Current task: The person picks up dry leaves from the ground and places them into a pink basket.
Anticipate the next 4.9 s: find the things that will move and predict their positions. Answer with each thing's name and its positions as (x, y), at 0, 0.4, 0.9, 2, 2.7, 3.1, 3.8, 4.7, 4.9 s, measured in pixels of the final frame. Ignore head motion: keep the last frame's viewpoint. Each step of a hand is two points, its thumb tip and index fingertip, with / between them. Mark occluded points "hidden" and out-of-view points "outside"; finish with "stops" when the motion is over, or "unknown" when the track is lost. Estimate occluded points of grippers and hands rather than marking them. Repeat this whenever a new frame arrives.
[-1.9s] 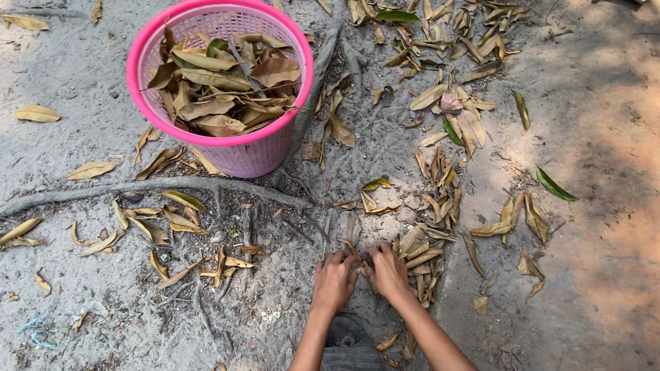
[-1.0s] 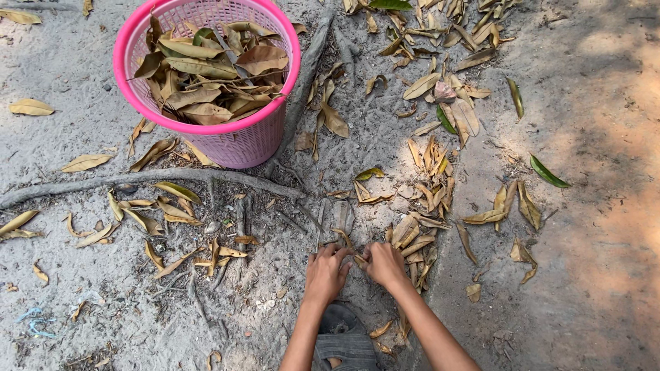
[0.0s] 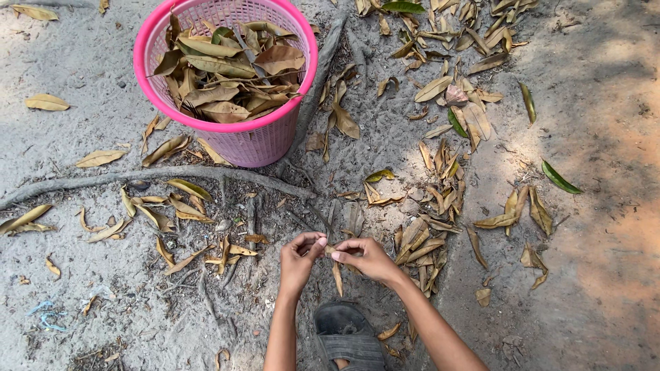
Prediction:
narrow tan dry leaf: (335, 266) (339, 239) (332, 232) hidden hidden hidden hidden hidden hidden
bunch of dry brown leaves: (421, 244) (421, 244) (421, 244) hidden (412, 240) (395, 247) (336, 235) (331, 180) (305, 97)
left hand: (324, 241)/(325, 235) (331, 242)/(334, 238) (329, 245)/(329, 240) (310, 228)/(308, 209) (375, 273)/(378, 262) (361, 263)/(363, 251) (330, 248)/(324, 236) (304, 230)/(299, 216) (298, 231)/(295, 219)
right hand: (333, 257)/(333, 255) (346, 236)/(342, 235) (340, 233)/(334, 228) (297, 101)/(302, 83) (397, 263)/(406, 237) (403, 256)/(400, 239) (339, 246)/(337, 238) (341, 188)/(336, 182) (321, 111)/(316, 101)

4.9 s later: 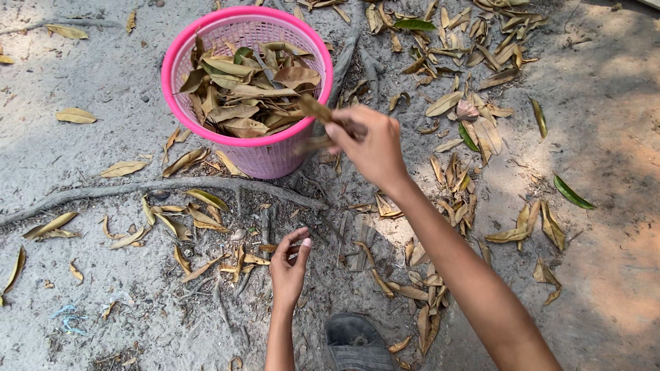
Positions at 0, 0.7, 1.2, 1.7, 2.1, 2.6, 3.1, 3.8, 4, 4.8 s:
small brown leaf scrap: hidden hidden (415, 221) (415, 221) (373, 242) (343, 252) (327, 92) hidden hidden hidden
yellow-green leaf: (393, 186) (393, 186) (393, 186) (393, 186) (393, 186) (393, 186) (396, 185) (398, 184) (392, 188) (335, 212)
left hand: (309, 242)/(306, 229) (324, 243)/(322, 232) (357, 265)/(357, 253) (357, 266)/(358, 254) (355, 260)/(347, 238) (335, 259)/(335, 253) (308, 243)/(304, 230) (337, 249)/(335, 237) (347, 252)/(346, 239) (330, 248)/(329, 236)
right hand: (334, 126)/(329, 117) (270, 91)/(262, 71) (375, 244)/(376, 214) (409, 265)/(396, 245) (375, 244)/(370, 239) (347, 257)/(346, 249) (325, 93)/(325, 89) (388, 200)/(393, 185) (388, 213)/(388, 200) (322, 71)/(324, 63)

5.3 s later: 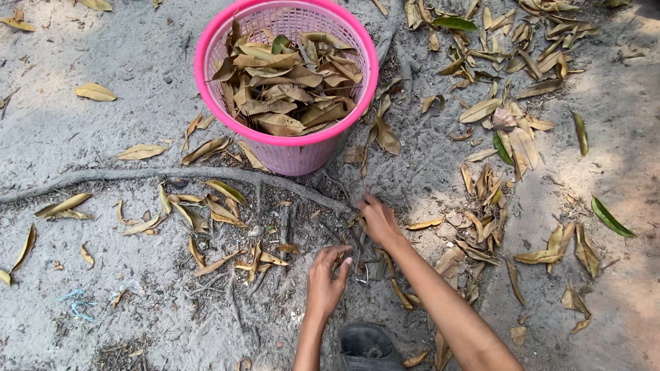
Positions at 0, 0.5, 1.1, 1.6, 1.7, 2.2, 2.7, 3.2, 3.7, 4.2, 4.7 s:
yellow-green leaf: (356, 217) (380, 56) hidden hidden hidden hidden hidden hidden hidden hidden hidden
small orange-brown leaf: hidden hidden hidden (401, 296) (406, 294) (407, 303) (376, 232) (357, 232) (361, 237) hidden hidden
long pale dry leaf: (449, 259) (449, 259) (449, 259) (449, 259) (449, 259) (449, 259) (429, 214) (308, 35) (313, 51) stops
slim yellow dry leaf: (423, 225) (423, 225) (423, 225) (423, 225) (423, 225) (423, 225) hidden hidden hidden (405, 222) (375, 52)
left hand: (349, 261)/(350, 248) (348, 262)/(350, 250) (385, 274)/(386, 262) (395, 289)/(398, 274) (400, 289)/(402, 274) (401, 291)/(406, 280) (375, 241)/(371, 230) (358, 238)/(355, 227) (362, 245)/(359, 235) (366, 233)/(367, 228) (362, 219)/(354, 215)
right hand: (365, 218)/(359, 205) (391, 70)/(392, 65) (391, 225)/(391, 208) (408, 288)/(415, 266) (411, 291)/(417, 270) (412, 308)/(410, 297) (409, 229)/(409, 227) (327, 36)/(331, 29) (392, 175)/(391, 167) (413, 223)/(413, 216) (383, 66)/(385, 58)

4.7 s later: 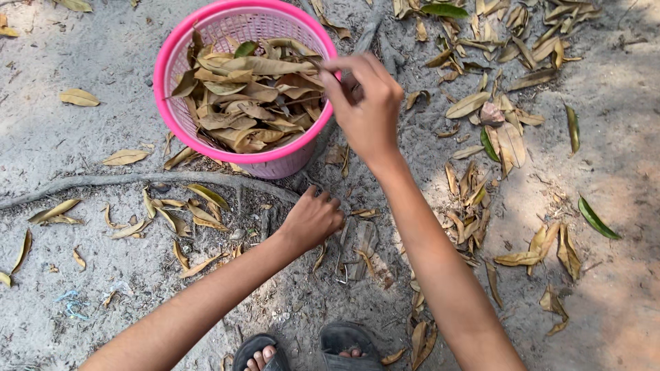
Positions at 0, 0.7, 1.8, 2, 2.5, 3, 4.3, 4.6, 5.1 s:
broad olive-brown leaf: (363, 130) (363, 130) (363, 130) (370, 137) (372, 132) (325, 23) hidden hidden hidden
thin twisted dry leaf: (344, 160) (344, 160) (344, 160) (344, 160) (344, 160) hidden (339, 161) (353, 149) (370, 62)
left hand: (335, 223)/(327, 219) (382, 173)/(377, 173) (359, 224)/(360, 215) (352, 220)/(352, 213) (349, 215)/(349, 211) (343, 220)/(345, 214) (333, 217)/(334, 211) (337, 217)/(338, 210) (336, 211)/(337, 203)
right hand: (328, 75)/(329, 68) (384, 175)/(383, 166) (378, 127)/(378, 120) (365, 160)/(368, 137) (379, 154)/(376, 144) (340, 44)/(342, 20) (344, 168)/(340, 164) (355, 156)/(347, 143) (372, 78)/(374, 71)

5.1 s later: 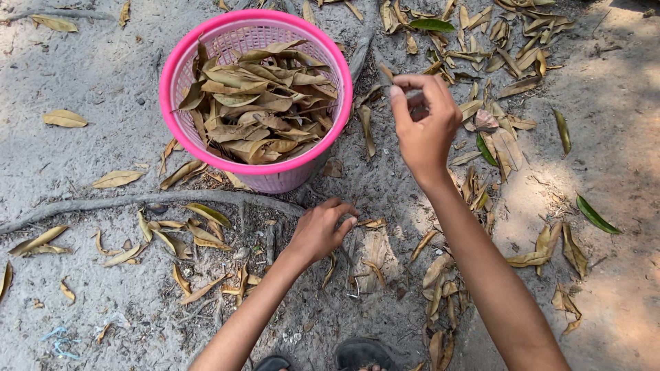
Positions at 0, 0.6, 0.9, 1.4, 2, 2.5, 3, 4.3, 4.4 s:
thin twisted dry leaf: (388, 74) (292, 74) (292, 74) (292, 74) (292, 74) hidden hidden hidden hidden
long rolled dry leaf: (367, 130) (367, 130) (367, 130) (366, 128) (377, 52) (272, 52) (272, 52) (272, 52) hidden
wide brown leaf piece: (332, 169) (332, 169) (332, 169) (332, 169) (332, 169) (332, 169) (337, 167) (280, 30) (243, 39)
left hand: (353, 222)/(352, 214) (352, 222)/(352, 214) (360, 219)/(359, 211) (358, 215)/(358, 209) (364, 217)/(363, 212) (351, 221)/(351, 211) (340, 228)/(339, 220) (352, 225)/(354, 213) (354, 224)/(355, 213)
right hand: (395, 89)/(397, 82) (371, 123)/(372, 115) (366, 181)/(371, 152) (364, 173)/(368, 160) (392, 95)/(384, 87) (361, 99)/(356, 92) (345, 180)/(341, 161) (293, 29)/(285, 13) (253, 34)/(241, 29)

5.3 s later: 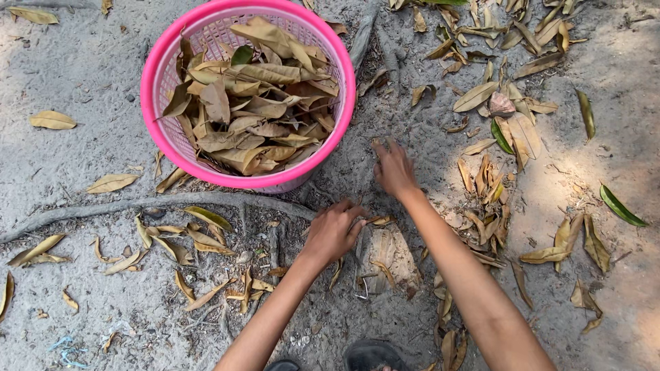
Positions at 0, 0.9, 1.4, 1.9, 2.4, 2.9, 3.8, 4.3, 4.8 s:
tiny tan leaf fragment: (376, 145) (340, 55) hidden hidden hidden hidden hidden hidden hidden
left hand: (363, 223)/(363, 213) (367, 221)/(365, 214) (369, 230)/(367, 221) (366, 237)/(366, 228) (363, 236)/(360, 229) (356, 239)/(354, 230) (368, 233)/(367, 223) (389, 242)/(390, 231) (394, 251)/(395, 241)
right hand: (381, 168)/(376, 145) (338, 67)/(335, 54) (359, 131)/(353, 113) (392, 217)/(378, 201) (391, 214)/(382, 206) (385, 223)/(375, 219) (363, 148)/(360, 119) (409, 209)/(407, 198) (441, 232)/(427, 220)

